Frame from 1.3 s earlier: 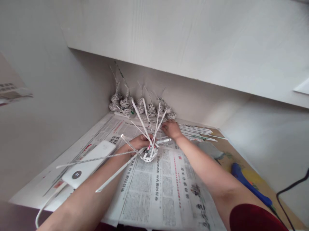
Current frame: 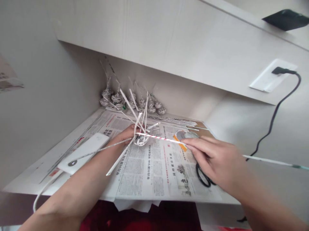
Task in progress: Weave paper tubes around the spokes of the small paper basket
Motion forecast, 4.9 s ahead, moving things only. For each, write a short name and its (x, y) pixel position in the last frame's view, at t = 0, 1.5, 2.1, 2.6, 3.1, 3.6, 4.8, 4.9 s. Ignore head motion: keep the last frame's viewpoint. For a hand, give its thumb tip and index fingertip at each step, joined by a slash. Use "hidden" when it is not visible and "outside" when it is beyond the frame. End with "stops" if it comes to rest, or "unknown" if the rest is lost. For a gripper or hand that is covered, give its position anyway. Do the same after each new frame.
small woven paper basket with spokes: (141, 138) (144, 140) (145, 142) (145, 143) (145, 144) (145, 144) (149, 145) (149, 145)
rolled paper tube with green marks: (222, 151) (216, 165) (212, 170) (212, 173) (213, 173) (212, 174) (211, 183) (211, 183)
left hand: (146, 132)/(145, 129) (150, 134)/(148, 132) (152, 136)/(150, 134) (151, 136)/(150, 135) stops
right hand: (195, 149)/(184, 143) (185, 151)/(179, 149) (175, 146)/(174, 149) (172, 146)/(173, 150) (172, 146)/(172, 150) (172, 147)/(170, 149) (156, 140)/(155, 140) (156, 140)/(155, 141)

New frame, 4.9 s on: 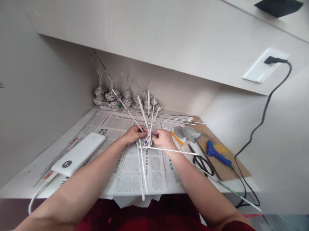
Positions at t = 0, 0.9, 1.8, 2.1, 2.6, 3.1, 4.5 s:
small woven paper basket with spokes: (146, 142) (146, 133) (139, 129) (145, 135) (145, 136) (145, 138) (148, 139)
rolled paper tube with green marks: (208, 174) (206, 137) (179, 121) (181, 123) (182, 124) stops
left hand: (149, 134)/(148, 134) (146, 126)/(144, 126) (139, 123)/(135, 123) (143, 128)/(142, 128) (144, 129)/(142, 129) (145, 131)/(145, 131) (147, 132)/(147, 132)
right hand: (153, 136)/(152, 137) (160, 139)/(159, 143) (144, 128)/(144, 126) (148, 130)/(149, 129) (150, 131)/(149, 130) unknown

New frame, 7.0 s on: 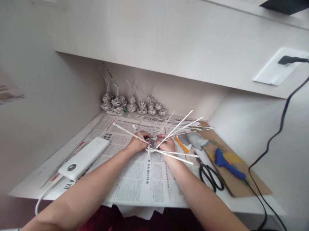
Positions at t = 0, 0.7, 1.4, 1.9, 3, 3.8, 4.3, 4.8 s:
rolled paper tube with green marks: (186, 132) (188, 133) (188, 133) (187, 133) (187, 132) (186, 132) (187, 132) (196, 123)
right hand: (157, 141)/(158, 137) (156, 141)/(157, 140) (156, 141)/(157, 138) (154, 142)/(153, 139) (154, 143)/(155, 141) (156, 144)/(156, 142) (156, 142)/(157, 143) unknown

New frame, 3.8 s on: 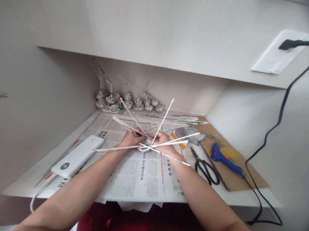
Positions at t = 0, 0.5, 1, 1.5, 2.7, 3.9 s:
rolled paper tube with green marks: (182, 127) (183, 127) (191, 118) (202, 106) (212, 150) (218, 153)

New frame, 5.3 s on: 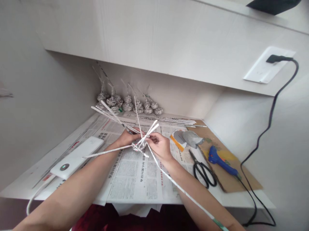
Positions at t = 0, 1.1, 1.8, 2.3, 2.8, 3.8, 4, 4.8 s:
rolled paper tube with green marks: (179, 187) (179, 197) (176, 190) (171, 185) (176, 191) stops
blue hot glue gun: (220, 160) (220, 160) (220, 160) (218, 159) (204, 151) (163, 153) stops
left hand: (144, 136)/(143, 135) (145, 137)/(144, 137) (143, 136)/(143, 137) (140, 135)/(141, 134) (144, 139)/(144, 137) (145, 142)/(147, 141) stops
right hand: (147, 138)/(147, 136) (147, 140)/(145, 137) (199, 157)/(199, 160) (223, 167)/(224, 156) (202, 161)/(200, 160) (165, 163)/(166, 167) (166, 164)/(164, 164) (165, 164)/(163, 162)

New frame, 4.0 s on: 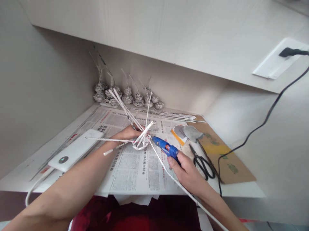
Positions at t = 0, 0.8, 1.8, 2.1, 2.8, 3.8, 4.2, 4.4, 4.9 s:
small woven paper basket with spokes: (141, 142) (141, 143) (137, 137) (135, 136) stops
rolled paper tube with green marks: (180, 185) (180, 184) (177, 176) (175, 172) (169, 161) (164, 153) (172, 155) (175, 159) (180, 168)
blue hot glue gun: (167, 148) (166, 148) (209, 147) (219, 151) stops
white rolled paper tube: hidden hidden hidden hidden hidden hidden (175, 108) (178, 104) (208, 143)
left hand: (147, 136)/(148, 135) (147, 136)/(148, 135) (144, 130)/(144, 129) (142, 128)/(143, 128) stops
right hand: (170, 157)/(167, 158) (170, 157)/(167, 155) (211, 153)/(213, 153) (220, 155)/(223, 153) (156, 113)/(154, 113) (142, 108)/(141, 108) (153, 97)/(150, 95) (170, 88)/(167, 88) (186, 139)/(174, 133)

